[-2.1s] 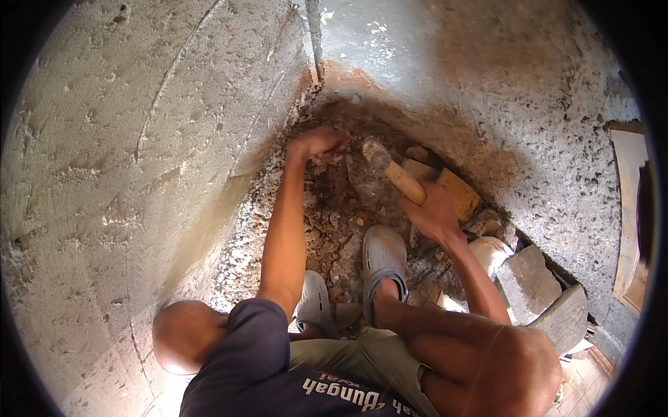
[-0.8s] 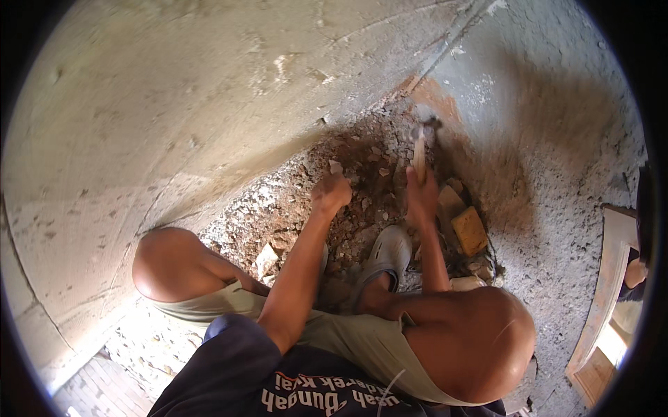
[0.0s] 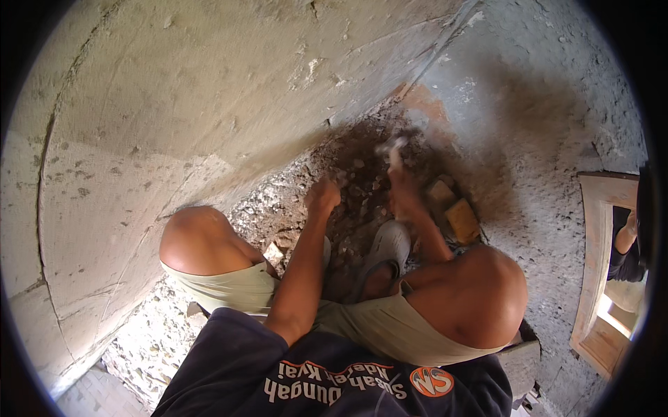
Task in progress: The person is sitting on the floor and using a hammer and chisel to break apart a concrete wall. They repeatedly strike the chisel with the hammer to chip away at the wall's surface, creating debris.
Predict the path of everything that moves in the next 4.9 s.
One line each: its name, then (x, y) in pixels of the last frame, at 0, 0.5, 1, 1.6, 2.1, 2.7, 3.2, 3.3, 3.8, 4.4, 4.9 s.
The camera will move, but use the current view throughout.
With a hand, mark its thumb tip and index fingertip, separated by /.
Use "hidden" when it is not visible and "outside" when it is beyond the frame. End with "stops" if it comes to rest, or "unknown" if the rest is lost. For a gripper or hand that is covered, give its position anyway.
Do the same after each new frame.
wooden-handled hammer: (396, 160) (373, 189) (476, 154) (466, 130) (418, 138) (419, 156) (451, 162) (457, 158) (439, 134) (473, 126) (496, 130)
metal chisel: (345, 177) (346, 171) (339, 173) (332, 175) (339, 180) (368, 179) (389, 147) (387, 143) (382, 134) stops
left hand: (336, 180)/(329, 190) (340, 177)/(334, 187) (338, 186)/(331, 195) (336, 169)/(341, 182) (334, 171)/(343, 182) (364, 161)/(372, 170) (379, 139)/(386, 138) (376, 135)/(382, 135) (369, 126)/(378, 125) stops
right hand: (391, 171)/(392, 180) (375, 201)/(379, 206) (428, 149)/(430, 141) (439, 150)/(427, 145) (409, 160)/(402, 169) (415, 170)/(411, 186) (431, 173)/(435, 181) (439, 169)/(440, 174) (428, 148)/(424, 159) (441, 140)/(435, 149) (463, 141)/(451, 134)

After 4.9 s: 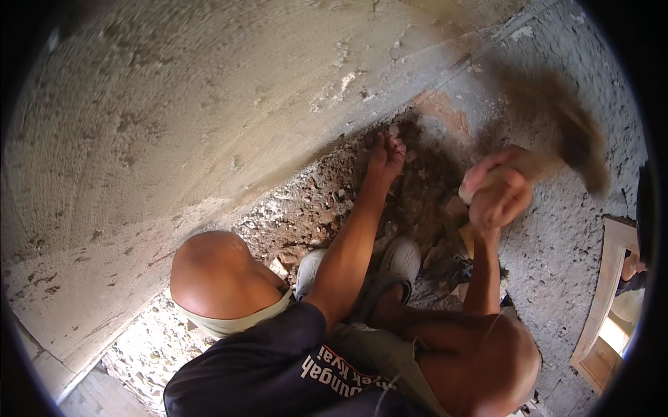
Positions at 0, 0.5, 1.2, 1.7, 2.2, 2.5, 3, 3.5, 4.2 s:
wooden-handled hammer: (534, 164) (537, 164) (501, 199) (550, 233) (557, 188) (444, 171) (472, 187) (488, 205) (456, 180)
metal chisel: (389, 141) (394, 145) (393, 145) (394, 146) (398, 140) (400, 152) (400, 162) (389, 163) (396, 158)
left hand: (378, 132)/(388, 133) (379, 133)/(389, 136) (379, 132)/(388, 136) (381, 132)/(389, 137) (384, 132)/(398, 131) (391, 141)/(401, 144) (399, 155)/(407, 159) (380, 152)/(386, 156) (399, 162)/(404, 174)
right hand: (500, 174)/(483, 160) (482, 164)/(477, 171) (470, 174)/(470, 175) (506, 174)/(494, 186) (491, 162)/(488, 172) (430, 195)/(433, 200) (452, 204)/(454, 213) (456, 200)/(456, 212) (439, 197)/(440, 209)

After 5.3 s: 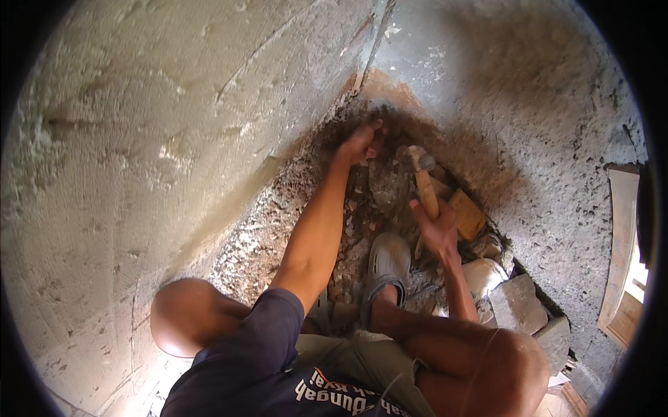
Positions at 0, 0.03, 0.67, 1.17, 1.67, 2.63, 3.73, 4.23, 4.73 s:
wooden-handled hammer: (425, 186) (423, 186) (398, 157) (371, 191) (387, 235) (403, 154) (353, 259) (380, 254) (387, 227)
metal chisel: (377, 134) (378, 130) (374, 123) (378, 124) (377, 122) (378, 120) (381, 111) stops
left hand: (381, 121)/(386, 135) (381, 118)/(386, 132) (377, 111)/(379, 123) (380, 110)/(385, 117) (380, 108)/(384, 118) (380, 107)/(383, 120) (340, 141)/(350, 150) stops
right hand: (416, 205)/(425, 209) (416, 204)/(425, 207) (417, 176)/(423, 167) (401, 196)/(403, 182) (398, 198)/(408, 192) (416, 179)/(425, 171) (377, 227)/(378, 218) (394, 208)/(391, 197) (393, 197)/(393, 187)

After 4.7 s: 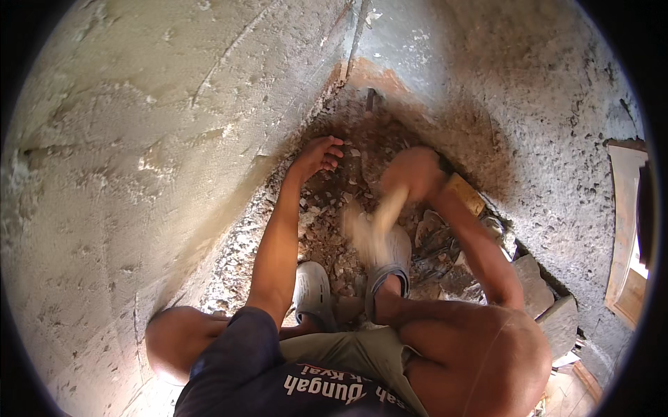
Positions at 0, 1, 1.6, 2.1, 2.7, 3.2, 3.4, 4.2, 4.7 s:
wooden-handled hammer: (384, 217) (416, 192) (427, 185) (422, 186) (388, 154) (382, 150) (368, 210) (364, 212) (374, 221)
metal chisel: (371, 100) (367, 108) (349, 133) (363, 135) (360, 119) stops
left hand: (331, 137)/(340, 144) (368, 98)/(372, 106) (348, 123)/(362, 129) (363, 119)/(373, 128) (363, 101)/(367, 110) (361, 105)/(365, 115) (366, 108)/(370, 119) stops
right hand: (388, 186)/(388, 176) (421, 214)/(429, 205) (430, 205)/(437, 206) (427, 207)/(433, 202) (405, 167)/(408, 157) (407, 167)/(411, 158) (393, 191)/(393, 179) (398, 201)/(395, 188) (394, 195)/(393, 183)

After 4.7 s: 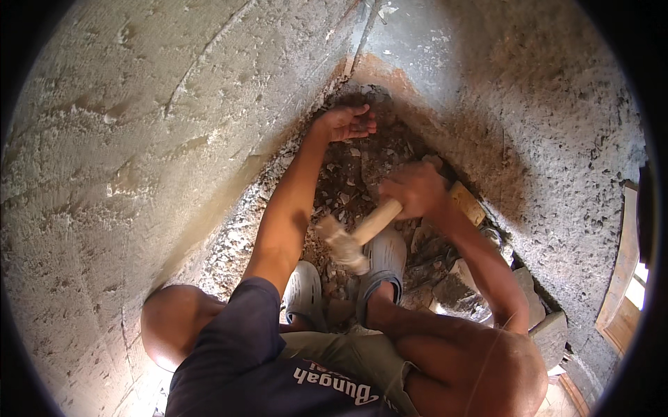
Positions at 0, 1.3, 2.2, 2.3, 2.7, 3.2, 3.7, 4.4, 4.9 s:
wooden-handled hammer: (371, 226) (378, 185) (393, 198) (393, 198) (395, 200) (402, 196) (397, 197) (385, 236) (396, 182)
metal chisel: (362, 120) (367, 105) (349, 125) (339, 115) (355, 146) (369, 105) (364, 117) (375, 121) (379, 121)
left hand: (369, 107)/(372, 117) (374, 113)/(369, 120) (358, 125)/(350, 133) (346, 116)/(341, 116) (361, 146)/(356, 150) (368, 114)/(369, 120) (373, 114)/(372, 118) (383, 113)/(384, 118) (384, 113)/(385, 117)
right hand: (393, 200)/(393, 188) (406, 203)/(411, 192) (419, 220)/(427, 211) (419, 222)/(426, 213) (418, 223)/(424, 211) (425, 215)/(432, 204) (423, 212)/(426, 197) (405, 207)/(408, 198) (414, 189)/(420, 180)

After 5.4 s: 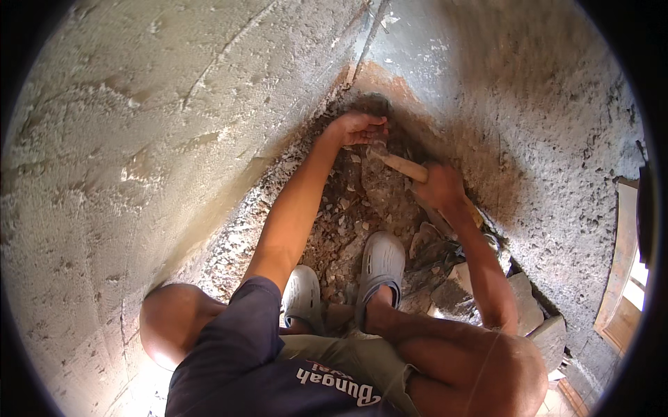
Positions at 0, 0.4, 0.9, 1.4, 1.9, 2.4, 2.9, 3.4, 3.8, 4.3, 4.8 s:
wooden-handled hammer: (401, 165) (399, 198) (404, 165) (412, 151) (368, 236) (373, 234) (393, 209) (382, 215) (378, 214) (379, 222) (382, 164)
metal chisel: (380, 129) (380, 127) (381, 128) (377, 124) (339, 112) (347, 126) (367, 118) (368, 110) (369, 115) (366, 116) (364, 114)
left hand: (386, 119)/(386, 125) (386, 117)/(387, 125) (386, 116)/(387, 124) (383, 121)/(382, 126) (353, 127)/(338, 128) (357, 129)/(353, 138) (378, 119)/(372, 123) (369, 116)/(371, 119) (371, 111)/(372, 116) (371, 107)/(373, 112) (371, 102)/(371, 108)
right hand: (414, 187)/(416, 176) (404, 197)/(408, 189) (424, 184)/(434, 177) (428, 176)/(433, 170) (395, 230)/(398, 222) (403, 236)/(407, 223) (417, 214)/(420, 205) (408, 206)/(408, 193) (400, 203)/(401, 189) (398, 195)/(399, 186) (399, 181)/(399, 171)

